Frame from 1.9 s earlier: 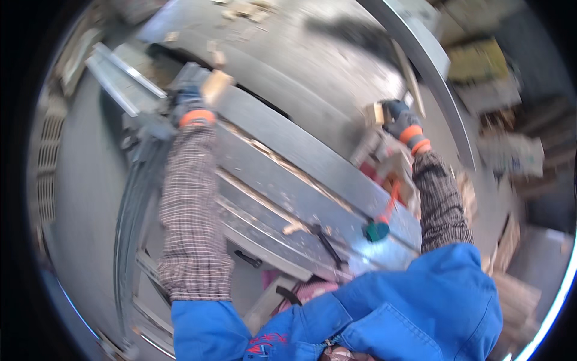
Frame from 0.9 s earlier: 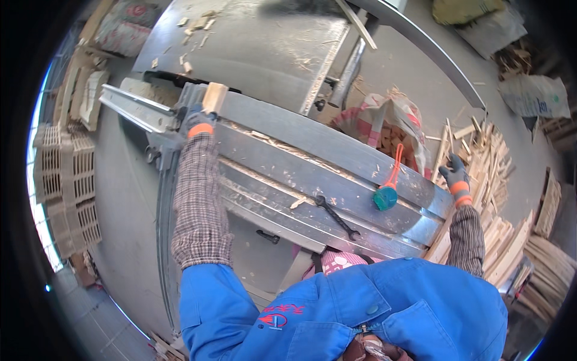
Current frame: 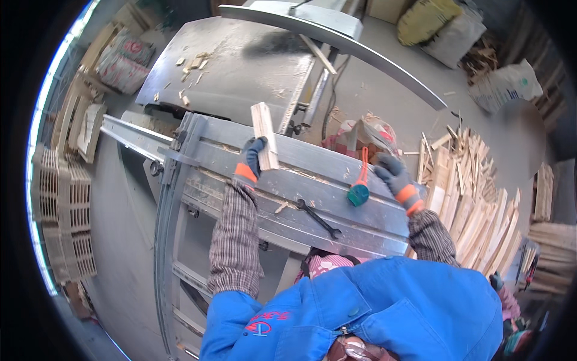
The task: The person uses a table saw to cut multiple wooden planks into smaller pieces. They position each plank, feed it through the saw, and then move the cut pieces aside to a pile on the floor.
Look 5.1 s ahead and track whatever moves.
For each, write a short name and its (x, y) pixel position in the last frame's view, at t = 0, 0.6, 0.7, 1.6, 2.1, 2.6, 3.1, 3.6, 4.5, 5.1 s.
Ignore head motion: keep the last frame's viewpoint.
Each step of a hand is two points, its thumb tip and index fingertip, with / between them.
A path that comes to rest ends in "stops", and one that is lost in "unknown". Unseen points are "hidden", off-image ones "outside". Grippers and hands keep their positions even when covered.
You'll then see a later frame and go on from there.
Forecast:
short pale wooden plank: (264, 136) (500, 227) (513, 240) (511, 267) (509, 269) (509, 269) hidden hidden hidden hidden
wooden plank with reddish patch: hidden (439, 222) (439, 222) (439, 222) (437, 225) (443, 233) (371, 205) (208, 219) (200, 157) (226, 110)
yellowish plank with nail marks: hidden (444, 230) (444, 230) (444, 230) (438, 225) (442, 218) (441, 202) (338, 154) (231, 156) (231, 156)
layered wooden plank: hidden (449, 246) (449, 246) (449, 246) (442, 237) (444, 237) (446, 219) (353, 174) (259, 187) (259, 187)
left hand: (262, 140)/(264, 138) (380, 184)/(381, 171) (363, 181)/(363, 170) (296, 217)/(295, 211) (398, 245)/(390, 230) (426, 232)/(416, 224) (340, 219)/(328, 206) (236, 231)/(218, 223) (227, 196)/(214, 185) (221, 143)/(217, 134)
right hand: (376, 171)/(379, 157) (471, 227)/(467, 226) (488, 238)/(485, 241) (504, 251)/(501, 246) (416, 232)/(440, 219) (435, 220)/(433, 215) (439, 211)/(435, 200) (351, 164)/(345, 157) (259, 142)/(251, 116) (271, 91)/(256, 77)

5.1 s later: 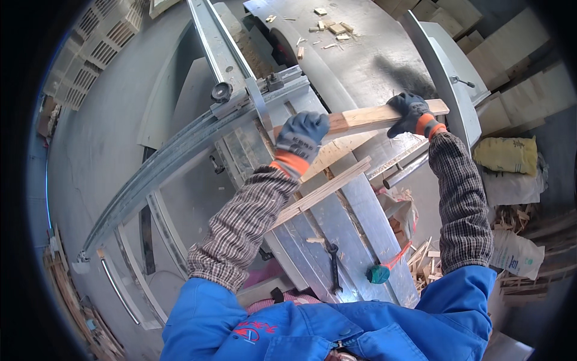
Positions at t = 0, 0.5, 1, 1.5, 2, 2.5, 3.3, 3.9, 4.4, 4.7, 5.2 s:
wooden plank with reddish patch: (361, 120) (337, 99) (327, 94) (325, 95) (368, 94) (362, 118) (264, 131) (266, 128) (282, 72) (316, 73) (291, 117)
metal flip stop: (259, 104) (259, 104) (259, 104) (259, 104) (246, 83) (235, 72) stops
left hand: (317, 136)/(322, 124) (320, 131)/(313, 103) (301, 112)/(294, 84) (301, 153)/(299, 145) (266, 121)/(263, 105) (307, 96)/(288, 87) (259, 146)/(257, 116) (261, 132)/(263, 111) (236, 55)/(250, 30) (280, 137)/(262, 94) (257, 138)/(253, 109)
right hand: (393, 133)/(390, 106) (361, 106)/(358, 82) (350, 92)/(345, 73) (351, 93)/(344, 74) (392, 102)/(391, 82) (388, 135)/(367, 143) (301, 115)/(302, 126) (302, 111)/(304, 119) (285, 87)/(290, 78) (289, 90)/(291, 88) (282, 115)/(289, 127)

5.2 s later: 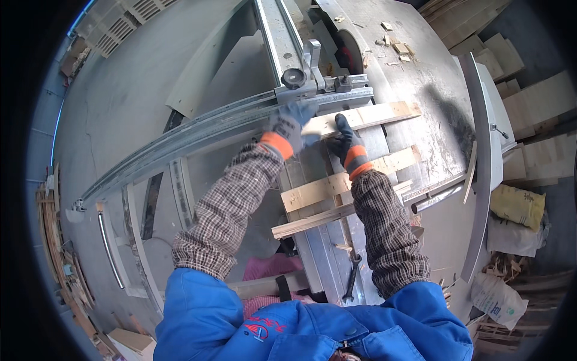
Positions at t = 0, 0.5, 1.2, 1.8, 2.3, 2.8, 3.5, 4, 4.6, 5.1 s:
wooden plank with reddish patch: (343, 121) (341, 122) (335, 113) (341, 114) (339, 111) (341, 107) (340, 102) (340, 100) (338, 99) (329, 103)
left hand: (311, 133)/(314, 104) (312, 122)/(317, 99) (310, 124)/(319, 110) (324, 117)/(319, 109) (318, 117)/(329, 98) (320, 120)/(323, 90) (320, 117)/(321, 87) (322, 116)/(321, 86) stops
right hand: (338, 117)/(341, 131) (322, 129)/(321, 132) (325, 115)/(316, 117) (332, 118)/(333, 128) (331, 112)/(325, 127) (328, 110)/(328, 125) (328, 103)/(326, 119) (329, 101)/(327, 117) (332, 98)/(330, 114) (413, 104)/(414, 88)

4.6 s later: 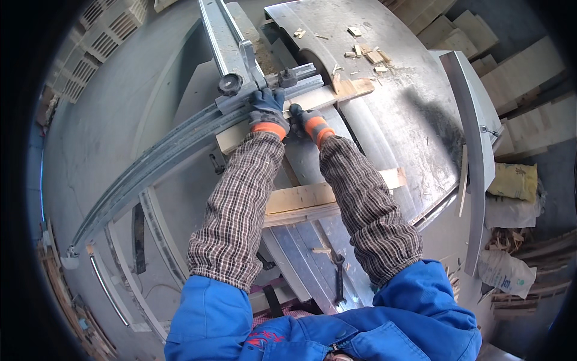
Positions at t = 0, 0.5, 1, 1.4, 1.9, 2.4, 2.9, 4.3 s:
wooden plank with reddish patch: (296, 104) (286, 109) (287, 108) (280, 107) (286, 102) (274, 100) (323, 130) outside
yellowish plank with nail marks: (323, 193) (323, 193) (323, 193) (323, 193) (323, 193) (323, 193) (323, 193) (312, 153)
reddish wood offcut: hidden (357, 91) (384, 109) (434, 182) (409, 273) hidden hidden hidden
metal sliding saw table with fence: (335, 230) (337, 228) (339, 230) (337, 234) (332, 235) (320, 228) (334, 231) (334, 231)
left hand: (284, 121)/(276, 91) (285, 121)/(277, 91) (285, 121)/(275, 89) (272, 121)/(269, 89) (268, 118)/(271, 82) (252, 101)/(255, 93) (307, 153)/(302, 135) (266, 182)/(254, 164)
right hand: (290, 104)/(291, 120) (375, 95)/(374, 78) (387, 125)/(387, 125) (436, 197)/(429, 197) (411, 279)/(410, 284) (411, 268)/(409, 272) (426, 269)/(426, 264) outside

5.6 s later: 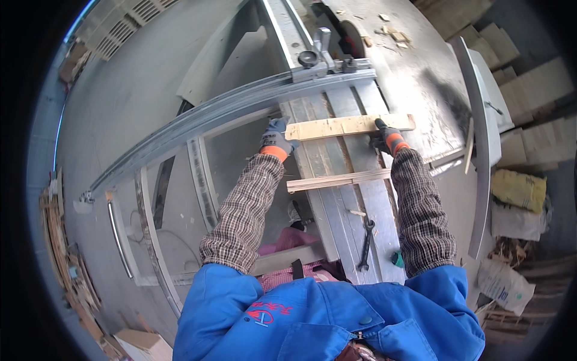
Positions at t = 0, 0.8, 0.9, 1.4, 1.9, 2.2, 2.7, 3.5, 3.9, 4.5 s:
yellowish plank with nail marks: (350, 125) (351, 96) (351, 96) (347, 96) (348, 95) (347, 95) (355, 94) (355, 93) stops
left hand: (296, 143)/(286, 119) (305, 115)/(294, 103) (305, 115)/(294, 103) (299, 117)/(286, 106) (302, 115)/(292, 105) (303, 116)/(292, 103) (304, 117)/(284, 98) (311, 110)/(293, 77) stops
right hand: (375, 119)/(373, 135) (379, 91)/(378, 99) (380, 91)/(378, 99) (374, 90)/(372, 101) (375, 91)/(372, 101) (377, 91)/(372, 99) (379, 94)/(376, 105) (365, 91)/(360, 103) (365, 89)/(358, 100) (366, 85)/(360, 96)

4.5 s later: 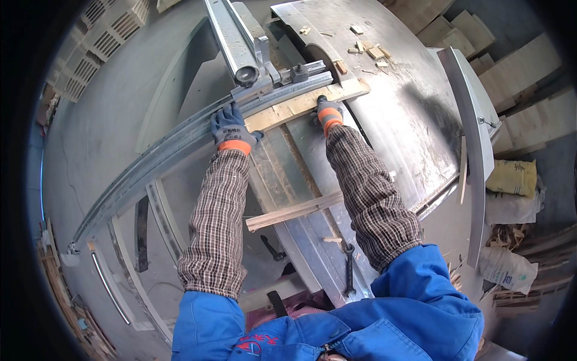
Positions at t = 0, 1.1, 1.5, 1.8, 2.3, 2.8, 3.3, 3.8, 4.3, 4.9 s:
yellowish plank with nail marks: (305, 104) (293, 107) (288, 107) (280, 109) (284, 110) (317, 113) (417, 321) outside outside outside
small pale wood offcut: hidden (360, 100) (434, 187) (444, 260) (423, 253) hidden hidden hidden hidden hidden
metal sliding saw table with fence: (343, 220) (342, 219) (347, 223) (344, 226) (341, 224) (364, 248) stops
left hand: (259, 134)/(232, 102) (257, 135)/(231, 101) (248, 136)/(229, 100) (241, 140)/(235, 120) (261, 145)/(244, 128) (285, 152)/(274, 140) (363, 341)/(365, 327) (350, 342)/(356, 336) (350, 347)/(349, 341) (348, 358)/(347, 354)
right hand: (321, 95)/(317, 110) (370, 106)/(365, 88) (429, 202)/(438, 194) (437, 267)/(444, 267) (420, 256)/(429, 256) (418, 292)/(422, 288) (384, 346)/(392, 336) outside outside outside

